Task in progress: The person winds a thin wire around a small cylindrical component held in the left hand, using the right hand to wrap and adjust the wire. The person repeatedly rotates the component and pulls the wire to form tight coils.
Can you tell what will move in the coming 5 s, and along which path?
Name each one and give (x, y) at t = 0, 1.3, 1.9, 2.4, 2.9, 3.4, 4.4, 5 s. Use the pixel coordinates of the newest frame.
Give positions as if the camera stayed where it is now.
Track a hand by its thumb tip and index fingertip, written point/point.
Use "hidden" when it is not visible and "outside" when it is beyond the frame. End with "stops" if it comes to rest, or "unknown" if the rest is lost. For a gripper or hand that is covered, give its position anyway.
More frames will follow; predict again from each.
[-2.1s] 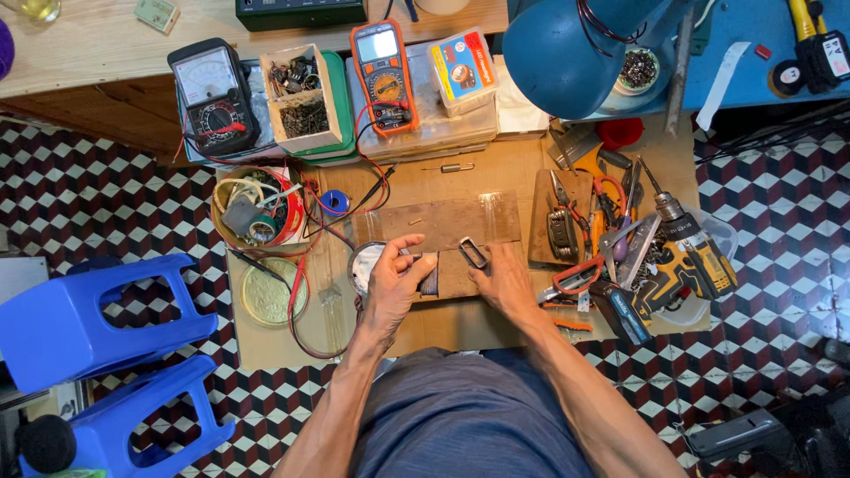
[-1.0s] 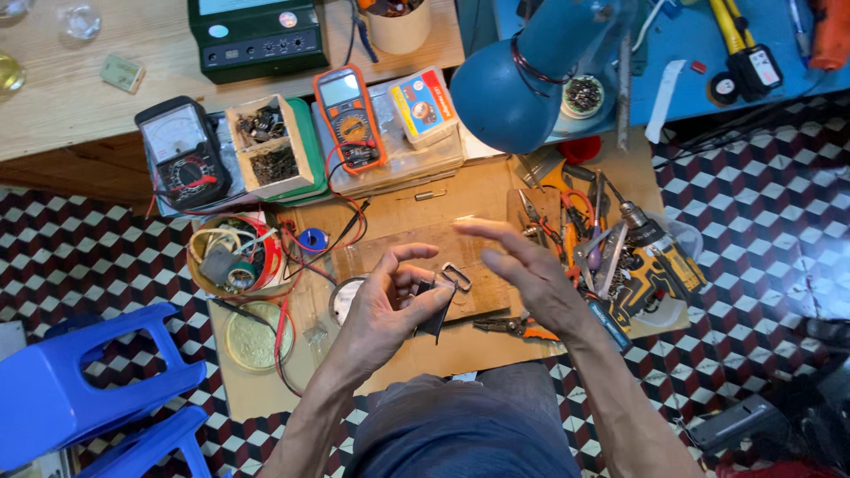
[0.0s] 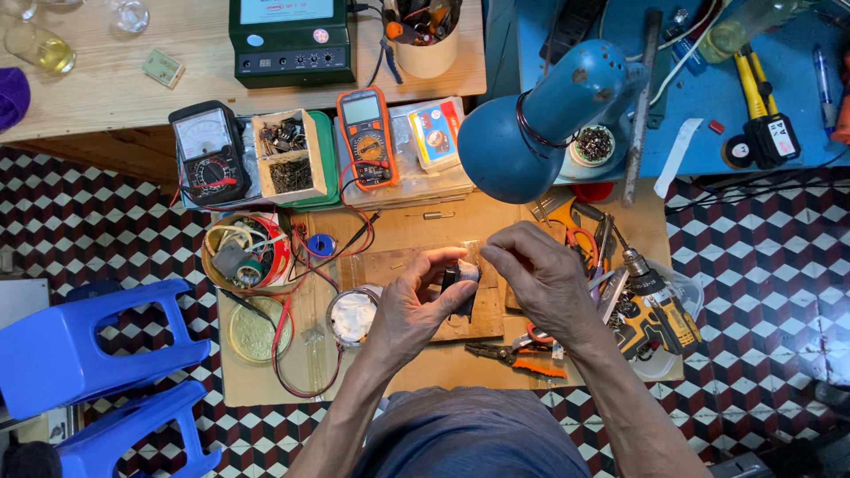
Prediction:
black wire-wound bobbin: (460, 285) (417, 324) (409, 350) (400, 335) (405, 367) (400, 380) (406, 384) (403, 423)
left hand: (467, 288)/(461, 257) (419, 344)/(418, 301) (411, 370)/(411, 325) (392, 335)/(391, 299) (393, 365)/(395, 329) (393, 382)/(393, 342) (398, 384)/(393, 348) (407, 431)/(403, 388)
right hand: (487, 257)/(492, 252) (454, 291)/(451, 295) (439, 286)/(443, 288) (432, 355)/(431, 357) (434, 401)/(436, 404) (430, 414)/(435, 415) (439, 425)/(440, 420) (417, 408)/(424, 398)

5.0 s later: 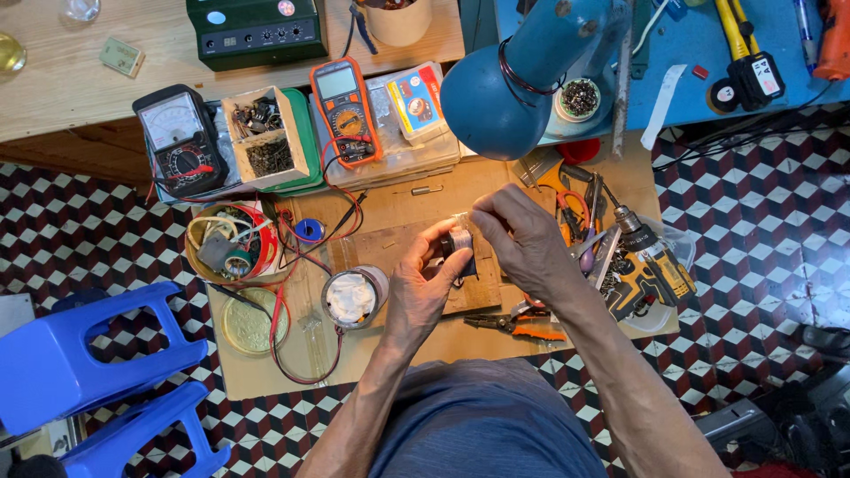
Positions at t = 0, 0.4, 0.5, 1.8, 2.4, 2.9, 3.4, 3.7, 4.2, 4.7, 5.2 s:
black wire-wound bobbin: (458, 251) (461, 258) (460, 258) (478, 266) (477, 272) (476, 274) (470, 280) (475, 301) (469, 307) (438, 290) (403, 251)
small rectangular copper wire coil: (453, 248) (453, 248) (453, 248) (453, 248) (453, 248) (453, 248) (453, 248) (455, 256) (458, 270) (460, 284) (452, 278)
left hand: (464, 254)/(455, 222) (466, 262)/(457, 228) (466, 263)/(457, 229) (478, 266)/(467, 239) (475, 269)/(464, 245) (473, 273)/(462, 248) (476, 285)/(463, 254) (481, 302)/(472, 269) (474, 304)/(466, 279) (442, 284)/(432, 265) (404, 239)/(393, 231)
right hand: (476, 219)/(480, 214) (475, 221)/(480, 216) (475, 220)/(480, 215) (505, 289)/(498, 292) (508, 296)/(503, 298) (508, 300)/(502, 300) (490, 288)/(495, 288) (483, 265)/(491, 259) (470, 259)/(472, 245) (481, 280)/(485, 272) (475, 297)/(483, 294)

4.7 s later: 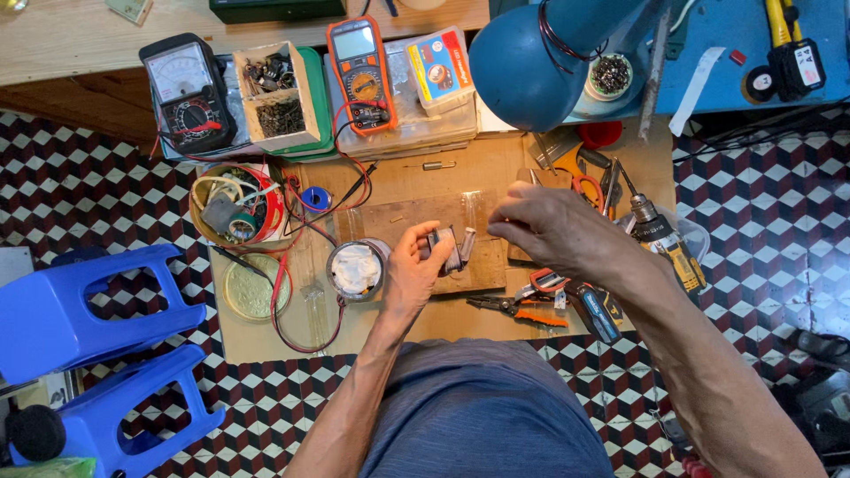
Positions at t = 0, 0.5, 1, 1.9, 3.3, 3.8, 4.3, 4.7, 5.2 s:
black wire-wound bobbin: (444, 248) (410, 206) (442, 231) (425, 185) (447, 225) (447, 224) (452, 221) (450, 202) (449, 193)
small rectangular copper wire coil: (467, 244) (457, 235) (479, 188) stops
left hand: (449, 241)/(439, 223) (411, 193)/(399, 185) (449, 229)/(437, 201) (428, 212)/(421, 186) (451, 229)/(449, 197) (450, 227)/(448, 198) (453, 222)/(454, 195) (447, 197)/(449, 177) (443, 183)/(440, 172)
right hand: (493, 233)/(497, 227) (485, 251)/(493, 249) (475, 199)/(488, 193) (465, 237)/(472, 236) (460, 155)/(468, 155) (466, 157)/(474, 157) (472, 181)/(475, 188) (477, 213)/(474, 223) (485, 220)/(480, 226)

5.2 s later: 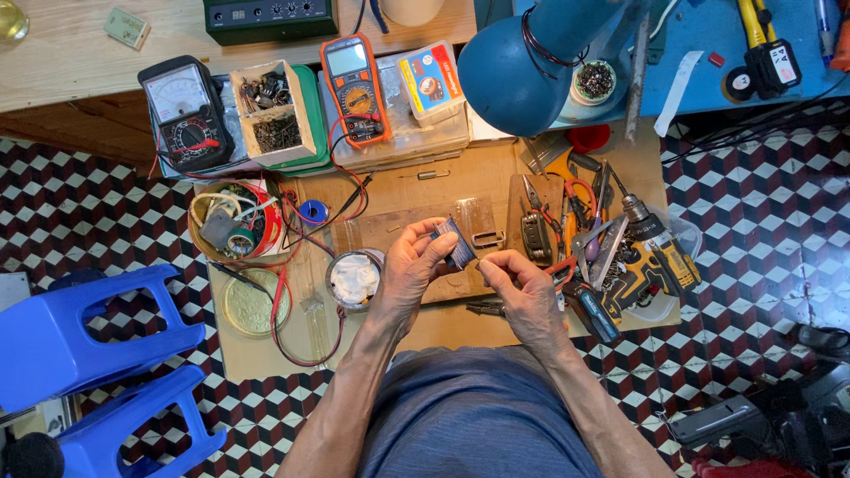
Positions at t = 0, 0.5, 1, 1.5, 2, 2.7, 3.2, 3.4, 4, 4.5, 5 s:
black wire-wound bobbin: (453, 244) (456, 242) (450, 237) (448, 241) (446, 256) (425, 269) (422, 271) (421, 272) (404, 272) (399, 266) (389, 246)
left hand: (448, 238)/(444, 223) (451, 239)/(445, 221) (445, 234)/(437, 217) (452, 241)/(435, 215) (452, 261)/(441, 226) (428, 269)/(432, 241) (425, 271)/(419, 244) (425, 271)/(423, 246) (411, 281)/(403, 251) (409, 275)/(398, 246) (395, 263)/(380, 229)
right hand: (486, 267)/(482, 271) (490, 270)/(487, 272) (484, 273)/(483, 277) (473, 272)/(474, 276) (458, 254)/(465, 253) (432, 253)/(434, 248) (428, 257)/(431, 250) (427, 258)/(431, 251) (514, 218)/(506, 202) (497, 238)/(496, 228) (456, 227)/(441, 209)

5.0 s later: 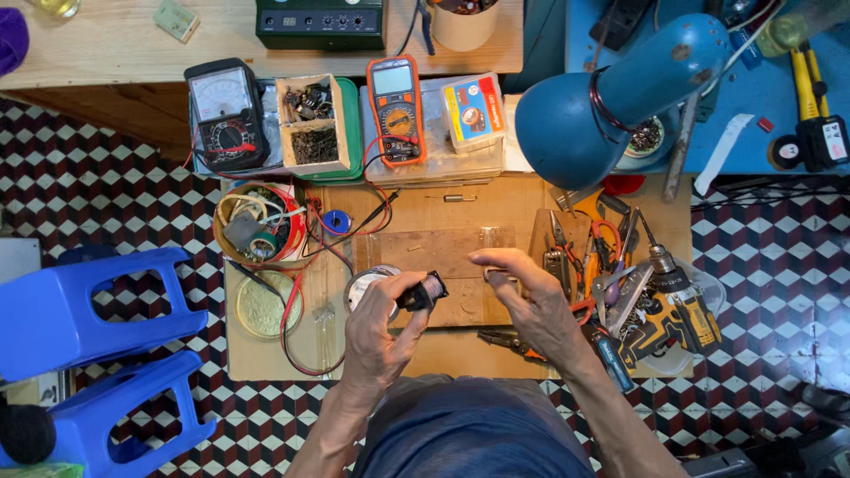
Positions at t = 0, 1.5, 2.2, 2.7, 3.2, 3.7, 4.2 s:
black wire-wound bobbin: (422, 292) (450, 279) (477, 299) (481, 304) (461, 303) (422, 317) (428, 339)
left hand: (426, 308)/(417, 276) (444, 279)/(439, 261) (478, 305)/(471, 284) (483, 309)/(475, 293) (464, 307)/(454, 284) (431, 326)/(423, 302) (431, 345)/(432, 319)
right hand: (488, 279)/(474, 258) (487, 311)/(480, 301) (502, 315)/(497, 299) (505, 319)/(496, 306) (491, 315)/(489, 288) (453, 307)/(456, 304) (444, 320)/(448, 314)

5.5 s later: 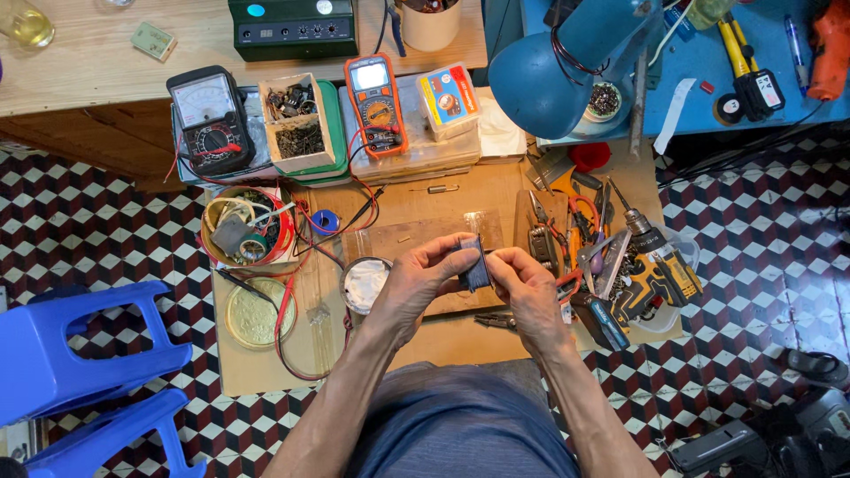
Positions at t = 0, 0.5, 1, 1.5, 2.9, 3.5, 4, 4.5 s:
black wire-wound bobbin: (473, 263) (476, 254) (479, 252) (482, 262) (458, 252) (458, 249) (464, 252) (466, 253)
left hand: (465, 253)/(474, 241) (463, 240)/(477, 237) (465, 239)/(476, 240) (473, 259)/(478, 248) (450, 254)/(451, 246) (454, 254)/(451, 234) (462, 257)/(456, 235) (467, 260)/(460, 237)
right hand: (493, 260)/(486, 266) (505, 274)/(497, 271) (511, 276)/(502, 271) (515, 283)/(505, 280) (506, 290)/(499, 291) (509, 286)/(503, 288) (513, 288)/(506, 291) (515, 293)/(509, 296)

